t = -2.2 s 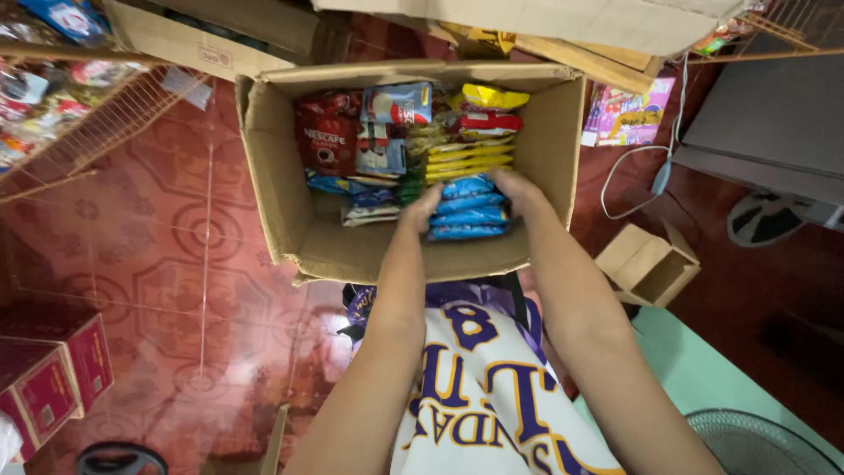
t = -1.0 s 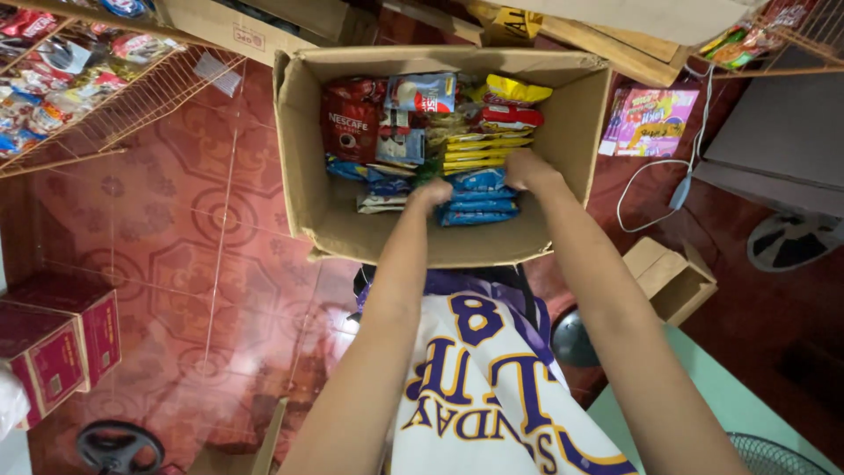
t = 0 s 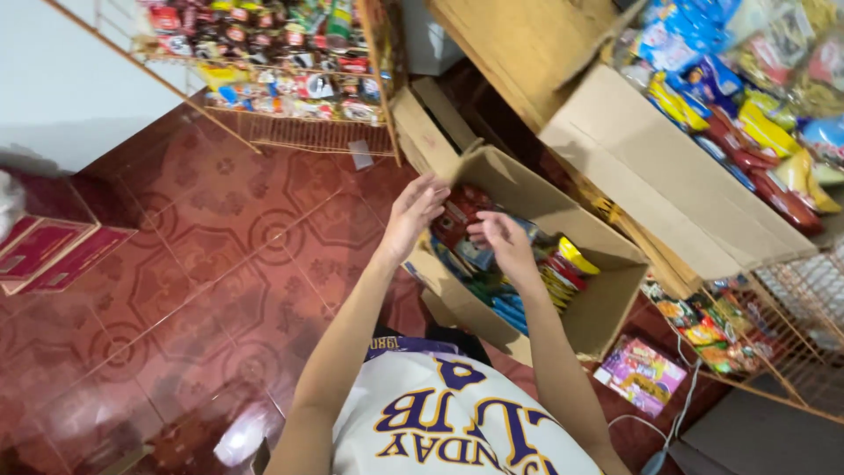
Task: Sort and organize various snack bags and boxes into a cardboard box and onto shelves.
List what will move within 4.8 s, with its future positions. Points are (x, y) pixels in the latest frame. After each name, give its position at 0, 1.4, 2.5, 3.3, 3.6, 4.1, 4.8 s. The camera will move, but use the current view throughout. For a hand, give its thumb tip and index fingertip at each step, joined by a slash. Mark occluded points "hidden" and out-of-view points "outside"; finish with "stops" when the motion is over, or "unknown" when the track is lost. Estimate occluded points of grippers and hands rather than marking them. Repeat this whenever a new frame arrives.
left hand: (428, 191)/(433, 175) (233, 71)/(251, 56) outside outside outside outside outside
right hand: (486, 224)/(478, 218) (311, 77)/(307, 81) outside outside outside outside outside

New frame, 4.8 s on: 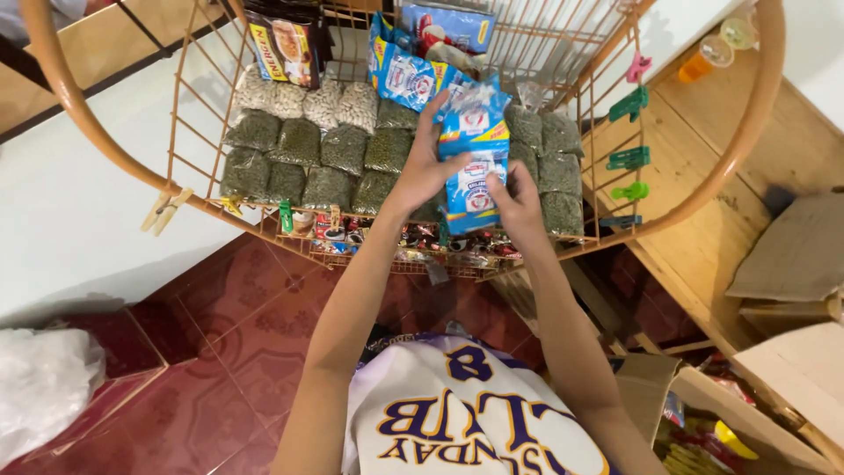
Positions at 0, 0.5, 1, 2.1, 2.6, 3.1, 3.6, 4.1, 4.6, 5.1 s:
strip of blue and yellow milk sachets: (468, 139) (460, 125) (450, 137) (436, 156) (437, 146) (438, 143) (430, 152) (439, 171) (457, 169) (432, 172)
left hand: (471, 157)/(448, 93) (444, 85)/(402, 27) (410, 140)/(411, 118) (408, 157)/(400, 130) (393, 150)/(436, 137) (397, 141)/(440, 137) (357, 129)/(412, 126) (354, 153)/(419, 161) (405, 146)/(444, 139) (358, 124)/(419, 118)
right hand: (491, 178)/(494, 178) (477, 196)/(478, 178) (511, 167)/(479, 170) (480, 154)/(477, 142) (467, 184)/(472, 164) (453, 192)/(474, 155) (485, 221)/(482, 192) (488, 173)/(505, 158) (491, 178)/(495, 149) (495, 211)/(489, 180)

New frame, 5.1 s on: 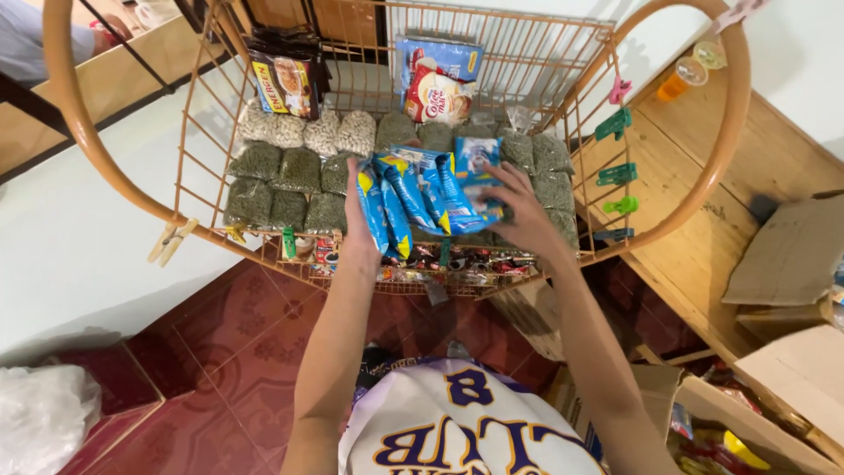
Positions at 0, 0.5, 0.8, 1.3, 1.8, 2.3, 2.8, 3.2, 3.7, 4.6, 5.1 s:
strip of blue and yellow milk sachets: (422, 195) (420, 187) (441, 196) (455, 200) (423, 191) (414, 189) (448, 219) (558, 328) outside outside outside
left hand: (349, 153)/(407, 145) (345, 168)/(393, 157) (383, 169)/(428, 166) (416, 171)/(459, 162) (384, 177)/(425, 170) (393, 178)/(424, 180) (423, 185)/(470, 188) (546, 301)/(556, 290) (683, 439)/outside outside outside
right hand: (484, 230)/(476, 200) (496, 170)/(496, 165) (494, 171)/(489, 174) (489, 166)/(501, 146) (491, 239)/(485, 205) (476, 189)/(483, 157) (494, 241)/(520, 182) (592, 399)/(650, 309) outside outside outside

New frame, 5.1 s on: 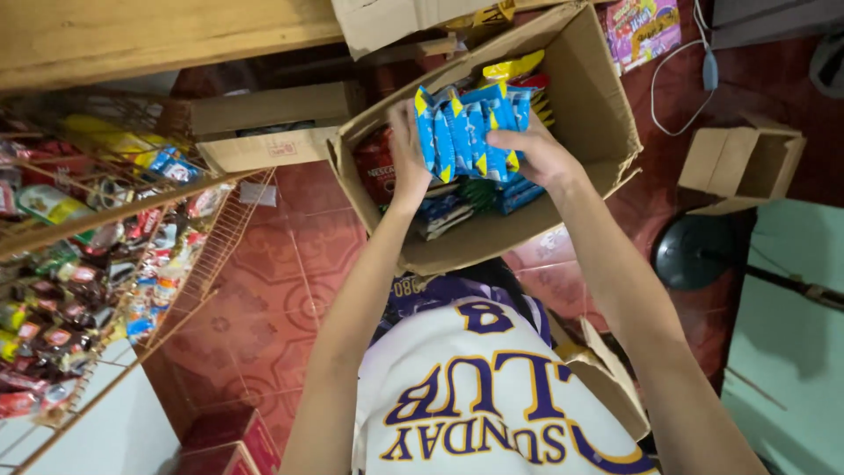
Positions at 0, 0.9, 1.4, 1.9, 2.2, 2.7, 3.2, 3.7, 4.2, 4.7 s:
strip of blue and yellow milk sachets: (471, 132) (446, 138) (447, 152) (457, 171) (459, 174) (461, 176) (445, 182) stops
left hand: (412, 106)/(429, 101) (441, 143)/(412, 138) (443, 157)/(410, 150) (443, 190)/(420, 174) (442, 199)/(426, 171) (441, 191)/(440, 171) (437, 188)/(434, 179) (433, 138)/(423, 124) (370, 157)/(355, 127) (179, 276)/(153, 254)
right hand: (489, 139)/(484, 100) (454, 140)/(467, 116) (457, 158)/(463, 127) (469, 174)/(472, 147) (481, 170)/(469, 159) (472, 163)/(456, 156) (477, 165)/(458, 150) (447, 150)/(432, 135) (392, 158)/(377, 146) (203, 264)/(189, 257)

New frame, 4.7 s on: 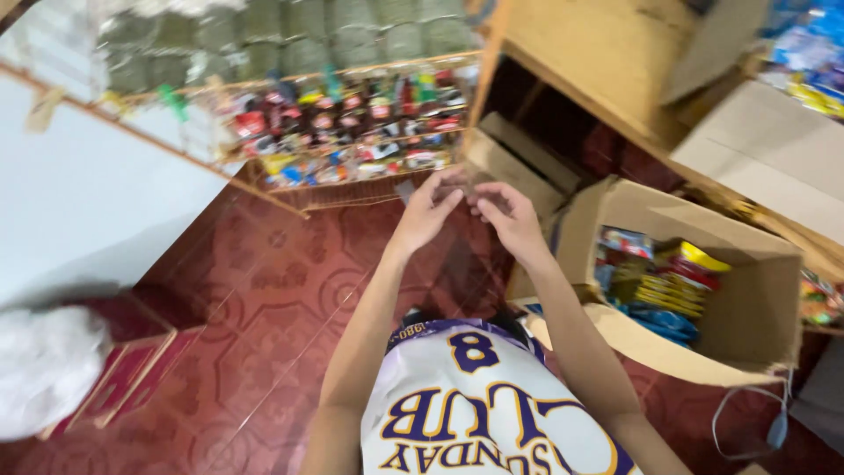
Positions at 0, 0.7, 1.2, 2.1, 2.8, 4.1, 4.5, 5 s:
red and cream Coffee-mate packet: hidden outside outside outside (391, 61) (656, 258) (722, 279) (654, 277)
left hand: (459, 193)/(461, 169) (341, 124)/(322, 95) outside outside (367, 41)/(374, 49) (647, 239)/(634, 231) (701, 293)/(695, 263) (638, 291)/(627, 266)
right hand: (482, 202)/(476, 191) (366, 95)/(356, 79) outside outside (416, 43)/(407, 52) (670, 260)/(661, 249) (747, 275)/(721, 274) (665, 266)/(655, 277)

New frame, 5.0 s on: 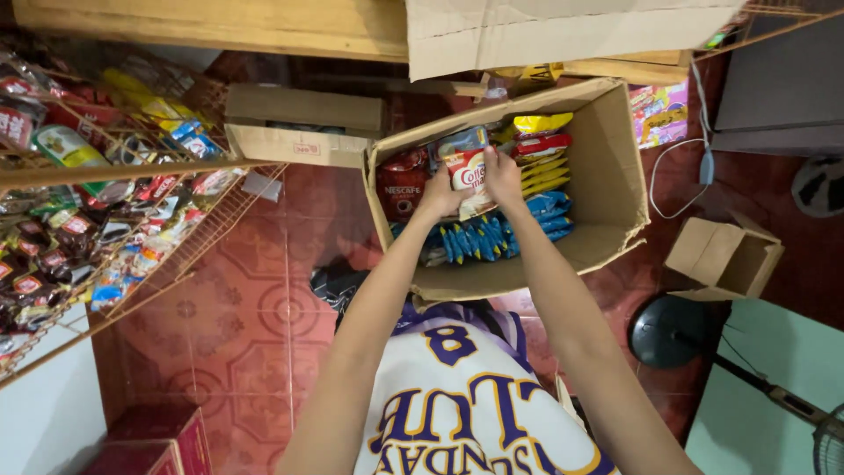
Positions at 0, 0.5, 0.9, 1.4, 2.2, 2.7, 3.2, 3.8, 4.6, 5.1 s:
red and cream Coffee-mate packet: (471, 178) (493, 157) (493, 129) (488, 125) (481, 101) (481, 101) (481, 101) (481, 101) (481, 101) hidden
left hand: (474, 191)/(455, 166) (461, 180)/(451, 146) (461, 172)/(471, 139) (455, 137)/(453, 129) (459, 137)/(457, 134) (419, 119)/(423, 106) (236, 156)/(238, 138) outside outside outside
right hand: (487, 148)/(490, 159) (498, 180)/(503, 146) (495, 146)/(505, 123) (482, 140)/(500, 131) (468, 157)/(467, 138) (428, 137)/(425, 126) (254, 165)/(247, 152) (45, 209)/(32, 200) outside outside

